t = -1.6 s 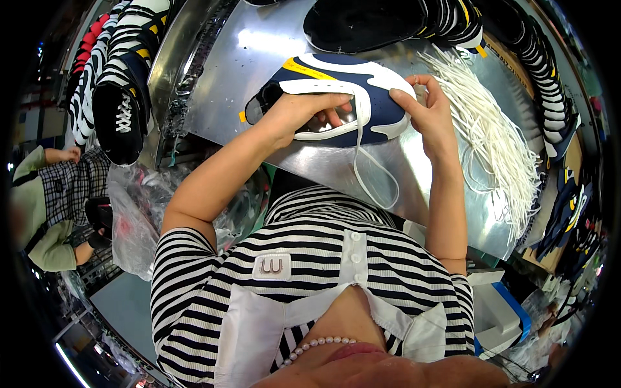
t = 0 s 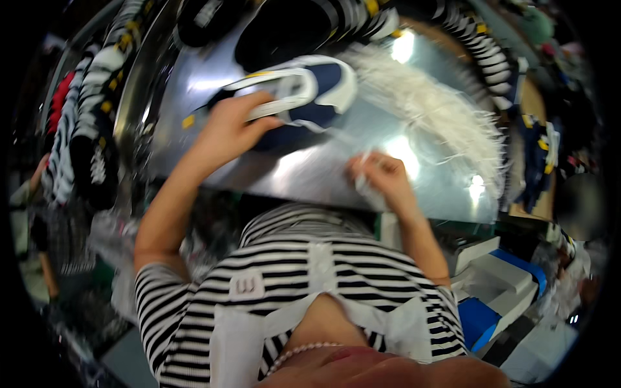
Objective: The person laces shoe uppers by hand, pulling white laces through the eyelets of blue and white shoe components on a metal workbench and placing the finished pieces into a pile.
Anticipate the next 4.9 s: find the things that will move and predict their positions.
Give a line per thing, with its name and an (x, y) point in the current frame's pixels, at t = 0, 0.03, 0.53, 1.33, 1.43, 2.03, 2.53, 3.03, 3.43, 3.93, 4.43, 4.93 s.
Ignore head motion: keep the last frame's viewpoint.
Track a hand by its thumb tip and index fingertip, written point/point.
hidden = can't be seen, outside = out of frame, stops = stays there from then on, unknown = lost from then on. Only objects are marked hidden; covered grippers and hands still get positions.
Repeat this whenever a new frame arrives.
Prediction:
navy, white and yellow shoe upper: (283, 99) (281, 118) (282, 120) (290, 120) (291, 120) (269, 118) (266, 121) (282, 125) (284, 125) (317, 125) (318, 109) (302, 126)
white shoelace: (325, 131) (332, 146) (319, 135) (312, 122) (313, 123) (319, 144) (306, 177) (313, 173) (307, 172) (228, 118) (337, 123) (325, 138)
small lacing awl: hidden hidden (328, 117) (346, 138) (349, 141) (365, 161) (351, 116) (359, 118) (357, 119) (391, 124) (380, 118) (346, 112)
left hand: (272, 119)/(270, 103) (285, 130)/(284, 112) (300, 125)/(296, 119) (302, 122)/(290, 125) (302, 125)/(295, 123) (288, 141)/(293, 130) (294, 138)/(295, 147) (292, 123)/(292, 121) (293, 123)/(291, 122) (101, 110)/(99, 111) (320, 105)/(322, 101) (314, 101)/(311, 123)
right hand: (352, 164)/(348, 163) (352, 153)/(348, 150) (309, 116)/(309, 106) (318, 138)/(323, 137) (319, 136)/(324, 134) (342, 163)/(351, 157) (323, 127)/(341, 107) (338, 114)/(349, 109) (336, 116)/(346, 113) (367, 123)/(377, 120) (356, 111)/(356, 106) (324, 117)/(332, 100)

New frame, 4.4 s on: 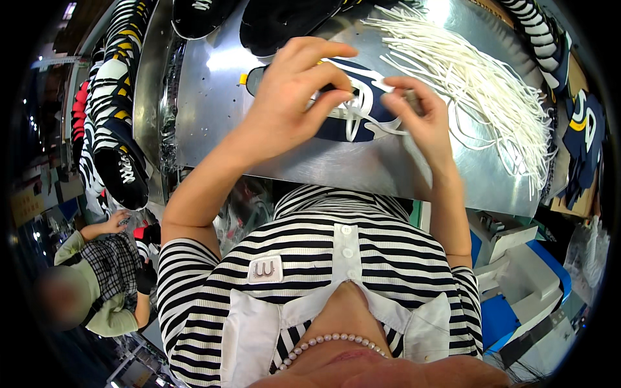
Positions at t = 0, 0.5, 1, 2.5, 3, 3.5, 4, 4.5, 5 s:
navy, white and yellow shoe upper: (335, 97) (324, 111) (318, 109) (312, 108) (312, 114) (319, 107) (317, 111) (318, 120) (307, 127)
white shoelace: (359, 113) (353, 121) (352, 129) (256, 85) (341, 108) (344, 107) (348, 110) (337, 137) (337, 133)
small lacing awl: (412, 100) (374, 90) (363, 104) (350, 65) (366, 84) (383, 105) (399, 129) (351, 122) (347, 99)
left hand: (337, 92)/(338, 88) (334, 82)/(336, 105) (338, 105)/(332, 105) (95, 130)/(95, 99) (322, 139)/(314, 134) (327, 130)/(319, 116) (329, 139)/(323, 130) (326, 154)/(325, 147) (328, 122)/(307, 97)
right hand: (383, 92)/(384, 85) (349, 98)/(358, 76) (352, 111)/(361, 85) (354, 73)/(356, 72) (363, 103)/(358, 90) (352, 137)/(358, 124) (379, 128)/(383, 122) (335, 128)/(333, 117) (330, 113)/(331, 110)

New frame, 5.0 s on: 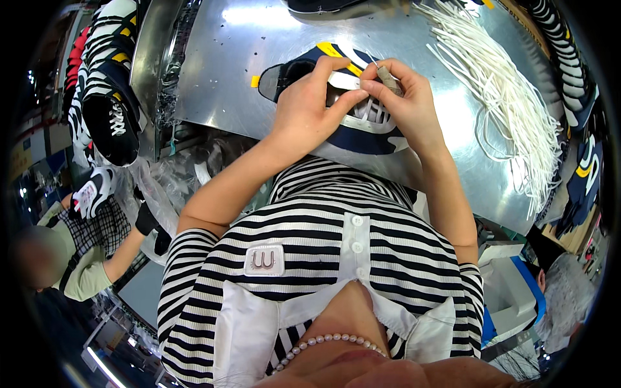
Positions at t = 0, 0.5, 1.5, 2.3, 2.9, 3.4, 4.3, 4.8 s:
navy, white and yellow shoe upper: (342, 97) (337, 96) (348, 85) (344, 47) (357, 68) (352, 65) (352, 76) (346, 87)
white shoelace: (369, 111) (365, 103) (366, 91) (374, 63) (390, 102) (388, 72) (385, 77) (360, 115)
small lacing awl: (387, 78) (398, 106) (411, 92) (410, 167) (406, 129) (416, 79) (390, 85) (374, 89)
left hand: (364, 97)/(344, 65) (346, 94)/(336, 70) (345, 78)/(344, 56) (360, 73)/(355, 58) (367, 88)/(370, 74) (375, 94)/(363, 74) (370, 104)/(367, 94) (353, 111)/(359, 107)
right hand: (366, 87)/(366, 85) (382, 106)/(390, 98) (388, 100)/(404, 90) (387, 163)/(381, 146) (385, 133)/(382, 128) (396, 69)/(405, 59) (382, 103)/(390, 98) (378, 101)/(382, 90)

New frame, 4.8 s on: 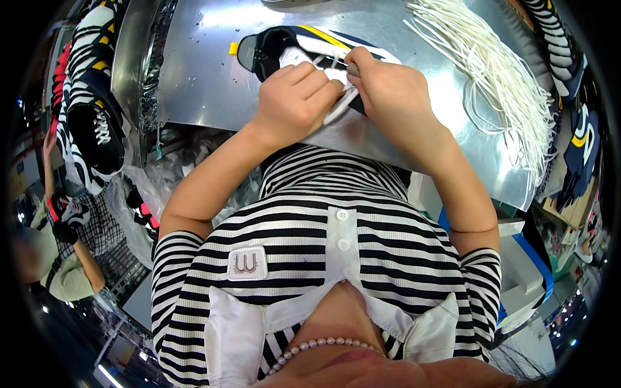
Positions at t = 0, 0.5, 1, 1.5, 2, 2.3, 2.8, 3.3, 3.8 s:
white shoelace: (340, 95) (376, 63) (350, 73) (351, 72) (345, 71) (350, 66) (342, 68) (349, 66) (357, 66)
small lacing awl: (352, 68) (361, 57) (370, 47) (386, 71) (386, 59) (386, 52) (371, 66) (376, 129) (378, 92)
left hand: (332, 92)/(337, 87) (342, 95)/(347, 80) (343, 63)/(321, 36) (334, 64)/(323, 36) (320, 63)/(314, 33) (339, 65)/(333, 29) (339, 59)/(339, 35) (323, 74)/(323, 49) (334, 92)/(328, 74)
right hand: (357, 79)/(360, 68) outside (348, 46)/(348, 38) (366, 69)/(374, 64) (393, 54)/(394, 50) (373, 53)/(376, 44) (354, 71)/(350, 58) (354, 116)/(350, 102) (348, 87)/(349, 92)

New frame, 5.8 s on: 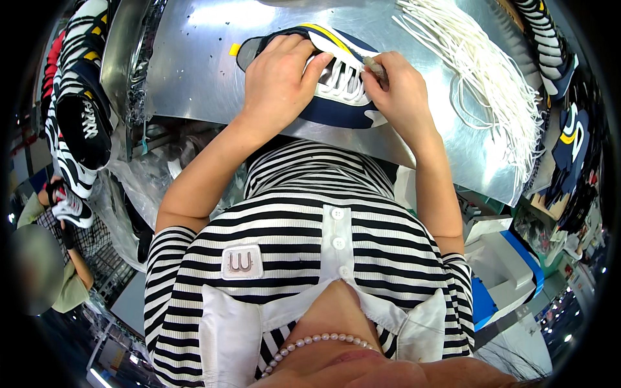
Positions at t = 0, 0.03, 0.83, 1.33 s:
navy, white and yellow shoe upper: (325, 76) (325, 75) (311, 73) outside
small lacing awl: (376, 70) (377, 70) (387, 63) (422, 41)
left hand: (327, 57)/(317, 51) (326, 57)/(317, 51) (271, 113)/(263, 93) outside
right hand: (367, 74)/(373, 66) (367, 74)/(373, 67) (372, 62)/(373, 58) (416, 44)/(422, 37)

